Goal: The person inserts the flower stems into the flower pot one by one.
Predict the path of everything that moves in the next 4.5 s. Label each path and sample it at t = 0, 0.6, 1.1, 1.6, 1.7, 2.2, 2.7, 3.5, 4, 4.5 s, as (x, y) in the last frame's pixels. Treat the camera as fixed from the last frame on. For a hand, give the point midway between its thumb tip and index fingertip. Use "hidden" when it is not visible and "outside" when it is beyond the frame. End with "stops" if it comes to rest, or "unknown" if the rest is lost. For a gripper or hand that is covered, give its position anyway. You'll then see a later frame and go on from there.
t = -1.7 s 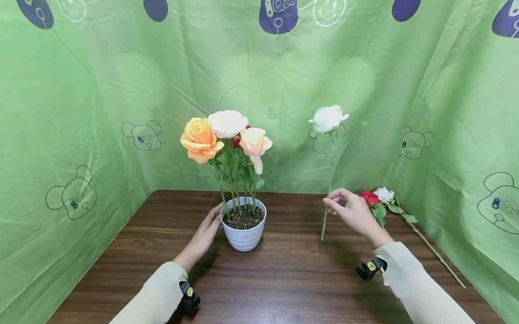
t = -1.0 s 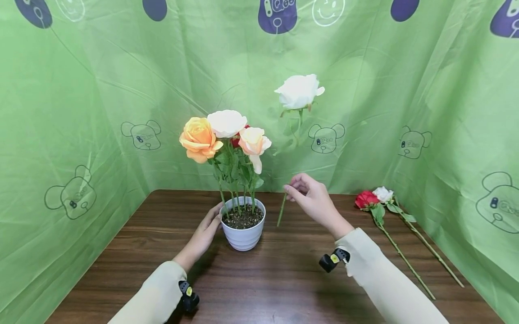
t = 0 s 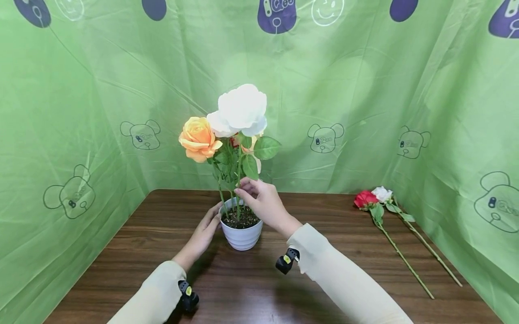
white rose: (243, 112) (243, 115) (245, 111) (242, 124) (237, 128) (204, 135) (236, 132) (216, 138) stops
right hand: (235, 190) (230, 192) (228, 196) (229, 201) (229, 202) (229, 207) (231, 207) (229, 207) (229, 206) (236, 208)

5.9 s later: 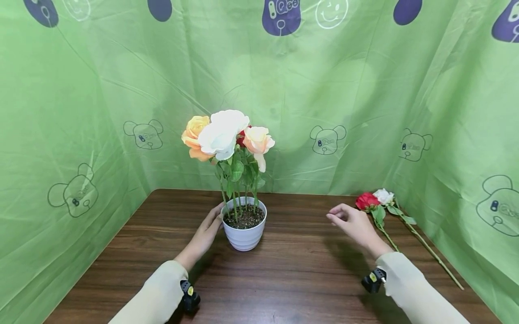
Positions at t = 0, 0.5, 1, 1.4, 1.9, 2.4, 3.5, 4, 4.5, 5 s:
red rose: (367, 202) (367, 202) (367, 202) (367, 202) (366, 202) (361, 194) (355, 141) (333, 125) (308, 107) (281, 93)
right hand: (329, 216) (376, 230) (401, 249) (402, 256) (400, 257) (398, 251) (358, 219) (327, 207) (294, 196) (264, 190)

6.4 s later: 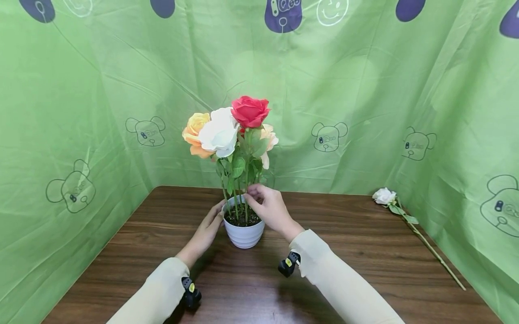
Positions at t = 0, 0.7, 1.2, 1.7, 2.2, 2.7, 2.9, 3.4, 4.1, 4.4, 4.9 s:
red rose: (251, 112) (246, 118) (249, 121) (252, 119) (247, 124) (250, 126) (251, 126) (247, 125) (255, 129) stops
right hand: (243, 195) (239, 195) (239, 198) (238, 199) (239, 202) (241, 204) (241, 204) (237, 205) (240, 203) (244, 203) (262, 202)

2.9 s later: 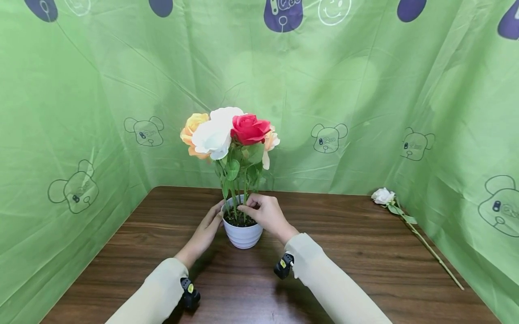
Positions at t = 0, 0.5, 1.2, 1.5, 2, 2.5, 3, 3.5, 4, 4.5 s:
right hand: (241, 210) (238, 211) (241, 210) (244, 209) (263, 208) (292, 210) (325, 217) (372, 226) (414, 232) (430, 239)

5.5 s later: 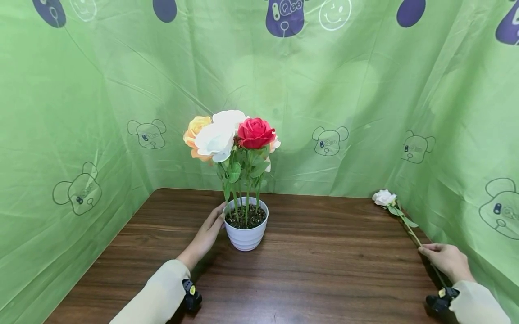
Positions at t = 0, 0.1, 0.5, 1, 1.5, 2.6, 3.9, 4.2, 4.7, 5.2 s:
pale pink rose: (382, 195) (382, 195) (381, 193) (380, 181) (374, 164) (372, 136) (315, 108) (305, 95) (285, 90) (285, 105)

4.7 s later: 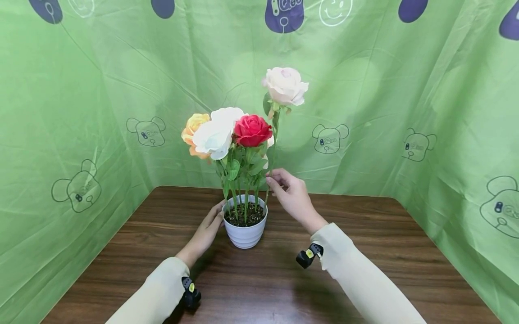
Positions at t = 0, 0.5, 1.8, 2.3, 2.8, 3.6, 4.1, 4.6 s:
pale pink rose: (285, 87) (284, 103) (266, 115) (281, 120) (275, 122) (255, 127) (261, 127) (261, 127)
right hand: (266, 179) (258, 185) (252, 198) (257, 201) (254, 202) (253, 206) stops

